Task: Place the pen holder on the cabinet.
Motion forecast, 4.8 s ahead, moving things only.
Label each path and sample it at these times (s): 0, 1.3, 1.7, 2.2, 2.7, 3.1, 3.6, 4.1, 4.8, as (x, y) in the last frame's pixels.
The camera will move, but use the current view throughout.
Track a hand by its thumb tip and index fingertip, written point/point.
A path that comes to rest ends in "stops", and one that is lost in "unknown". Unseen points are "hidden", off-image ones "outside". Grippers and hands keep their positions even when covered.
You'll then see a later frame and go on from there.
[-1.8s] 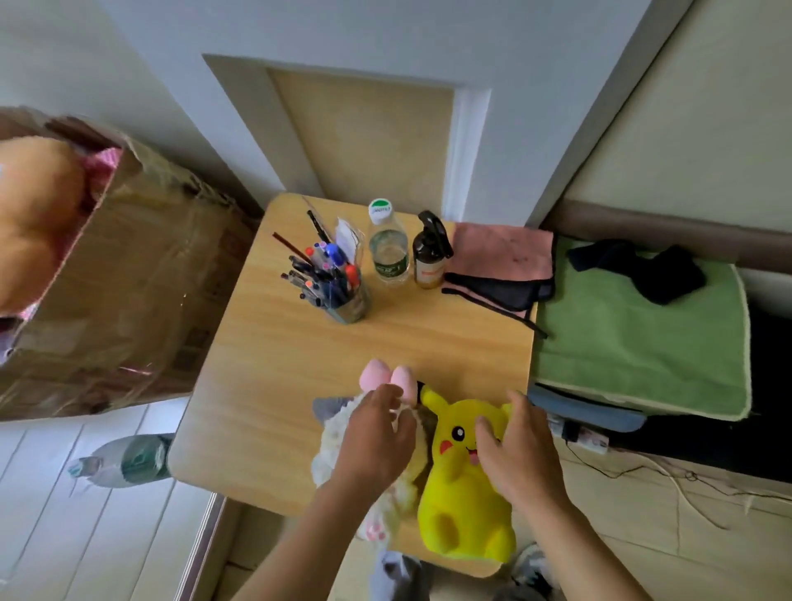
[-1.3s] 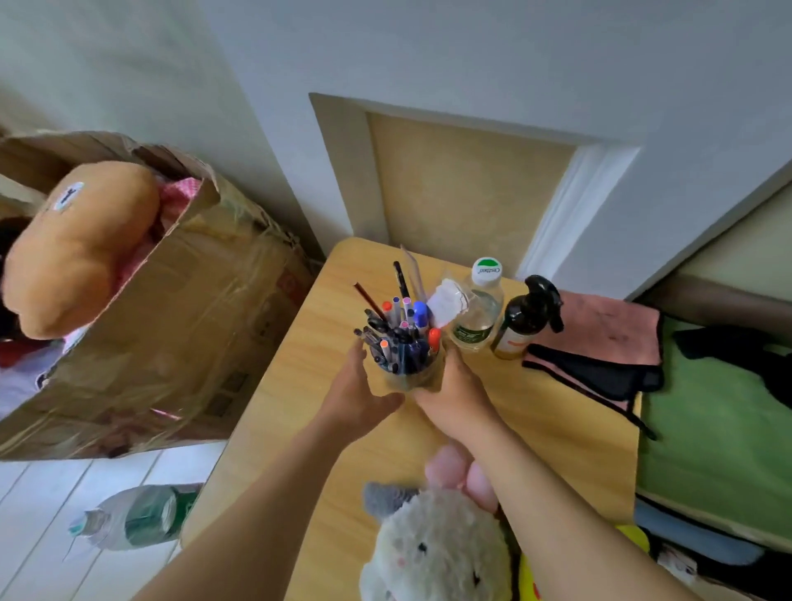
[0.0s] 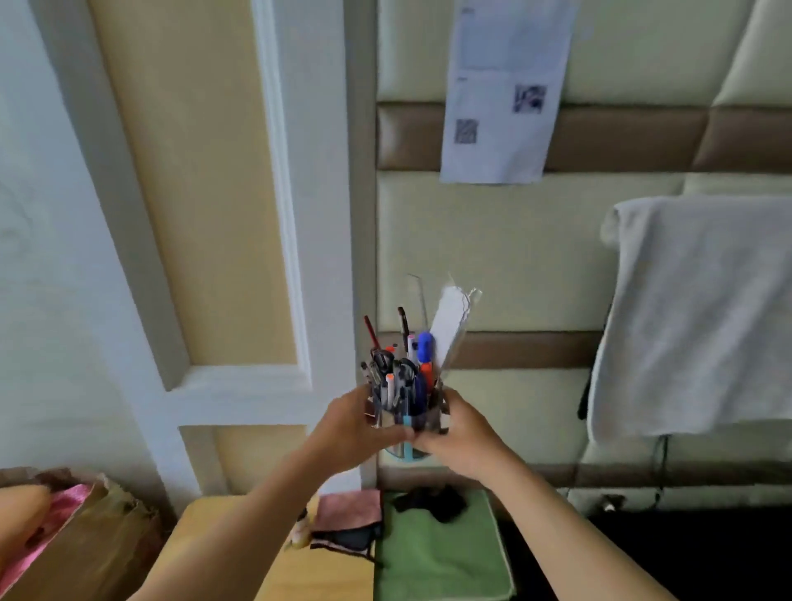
pen holder with pens: (405, 409) outside outside outside outside outside outside outside outside
left hand: (414, 434)/(394, 405) outside outside outside outside outside outside outside outside
right hand: (400, 432)/(416, 394) outside outside outside outside outside outside outside outside

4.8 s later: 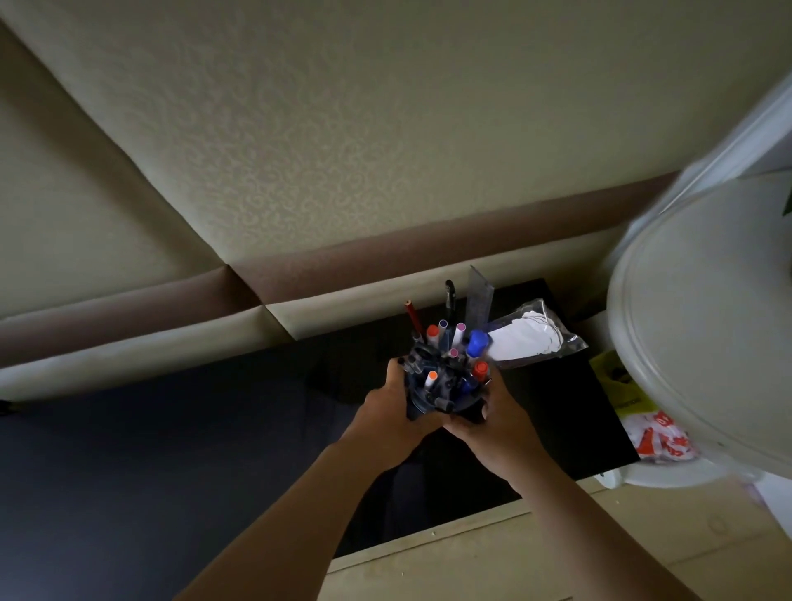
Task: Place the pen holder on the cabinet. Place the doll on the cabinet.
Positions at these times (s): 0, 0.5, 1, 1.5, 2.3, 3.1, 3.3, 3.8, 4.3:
left hand: (446, 416)/(415, 367) (447, 419)/(414, 371) (389, 444)/(348, 365) unknown
right hand: (432, 416)/(455, 368) (434, 420)/(455, 370) (462, 453)/(496, 388) unknown

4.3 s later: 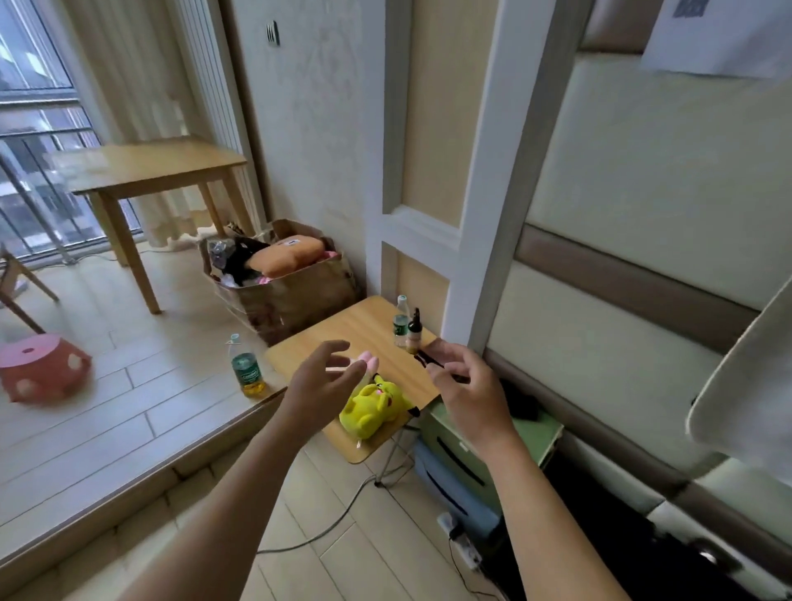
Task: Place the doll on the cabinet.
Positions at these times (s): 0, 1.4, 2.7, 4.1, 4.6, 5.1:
yellow Pikachu plush: (372, 408) (374, 406) (665, 585) hidden hidden hidden
left hand: (363, 361)/(351, 342) (363, 397)/(366, 389) (647, 559)/(649, 552) unknown
right hand: (429, 363)/(434, 345) (377, 400)/(385, 402) (686, 594)/outside unknown

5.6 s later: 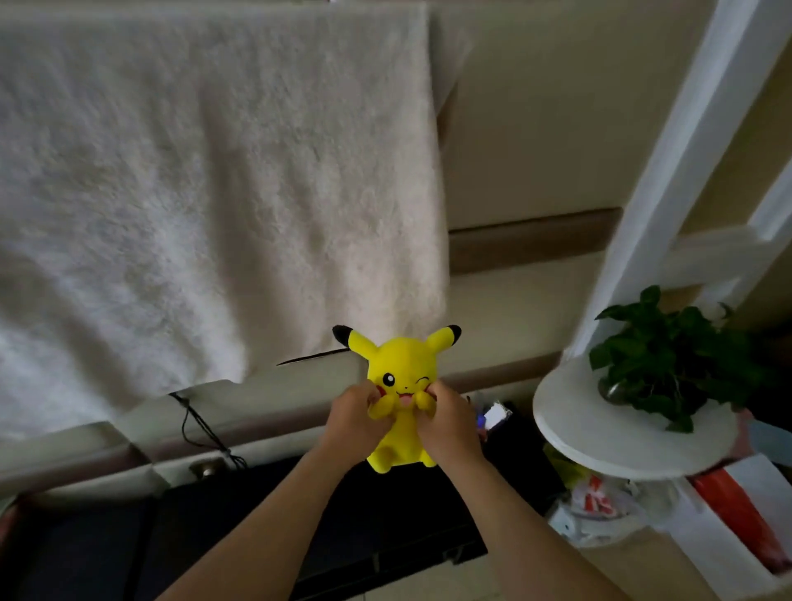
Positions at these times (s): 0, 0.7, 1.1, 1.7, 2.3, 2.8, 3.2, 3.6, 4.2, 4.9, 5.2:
yellow Pikachu plush: (402, 400) (405, 419) (399, 407) (398, 407) (400, 412) stops
left hand: (391, 415)/(381, 407) (403, 446)/(402, 442) (397, 432)/(395, 427) (396, 427)/(390, 426) (402, 456)/(387, 436) (387, 444)/(373, 430) (349, 388)/(334, 373) (152, 198)/(122, 180) unknown
right hand: (417, 399)/(421, 403) (417, 437)/(419, 432) (405, 424)/(411, 417) (406, 420)/(412, 408) (407, 437)/(420, 422) (398, 437)/(411, 419) (366, 392)/(376, 363) (182, 195)/(211, 158) outside unknown

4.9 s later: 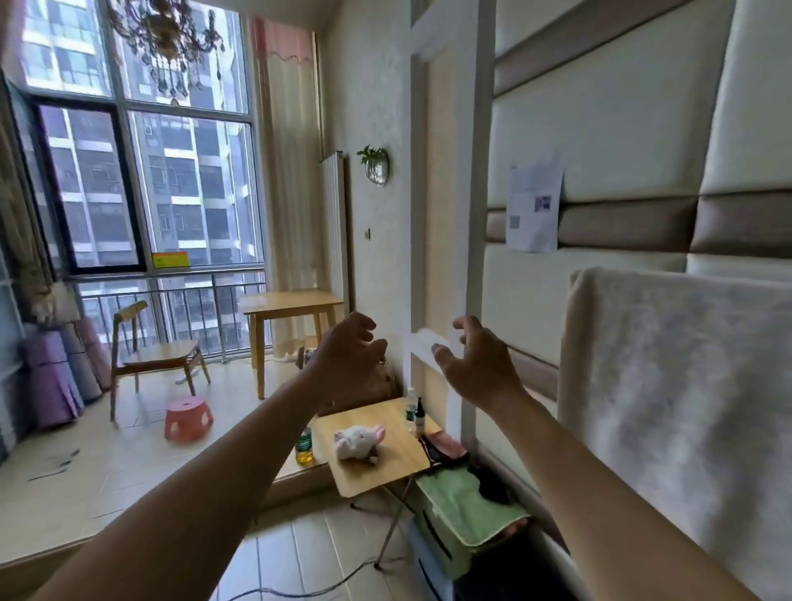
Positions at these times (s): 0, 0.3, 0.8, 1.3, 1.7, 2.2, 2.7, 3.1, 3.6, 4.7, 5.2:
white plush with pink bow: (358, 442) (358, 442) (358, 442) (358, 442) (358, 442) (356, 440) (365, 423) (393, 399) (417, 407) (491, 539) outside
left hand: (386, 339)/(375, 323) (336, 342)/(331, 331) (330, 333)/(328, 326) (341, 356)/(338, 354) (354, 388)/(354, 387) (354, 432)/(361, 429) (362, 414)/(369, 413) (383, 398)/(399, 385) (400, 410)/(438, 386) (465, 529)/(528, 507) outside
right hand: (434, 344)/(452, 322) (376, 340)/(393, 326) (361, 326)/(370, 319) (359, 355)/(368, 353) (360, 396)/(368, 402) (350, 435)/(373, 447) (359, 419)/(382, 427) (383, 398)/(411, 398) (393, 402)/(437, 406) (455, 536)/(519, 545) outside

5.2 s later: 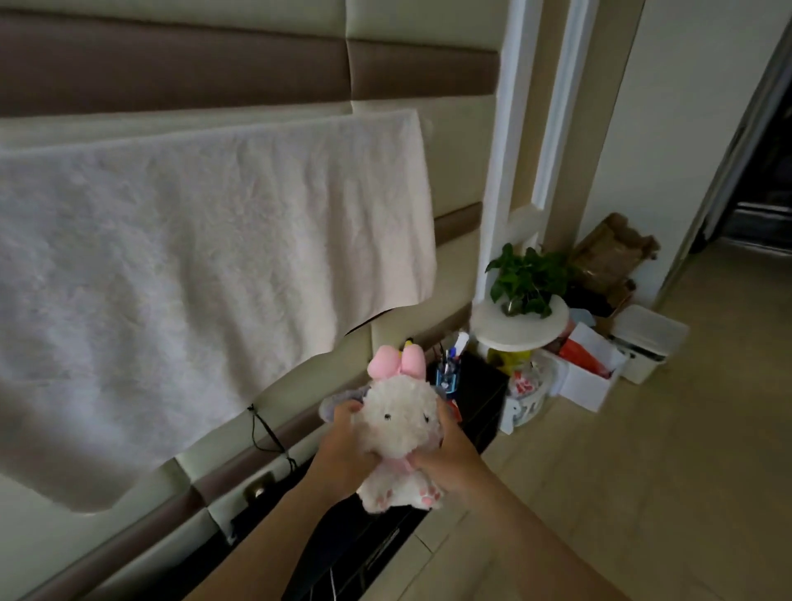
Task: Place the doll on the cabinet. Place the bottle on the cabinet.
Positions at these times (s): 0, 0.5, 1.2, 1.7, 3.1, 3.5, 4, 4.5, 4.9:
white plush with pink bow: (400, 431) (386, 375) (368, 390) (371, 393) (377, 387) (379, 375) (379, 375) hidden hidden
left hand: (373, 452)/(360, 409) (382, 388)/(365, 370) (375, 402)/(359, 399) (377, 403)/(362, 401) (377, 400)/(364, 393) (377, 376)/(365, 366) (276, 379)/(255, 372) outside unknown
right hand: (401, 454)/(425, 387) (389, 384)/(400, 349) (374, 401)/(382, 375) (375, 405)/(388, 380) (386, 394)/(393, 369) (381, 367)/(378, 341) (285, 353)/(276, 324) outside unknown

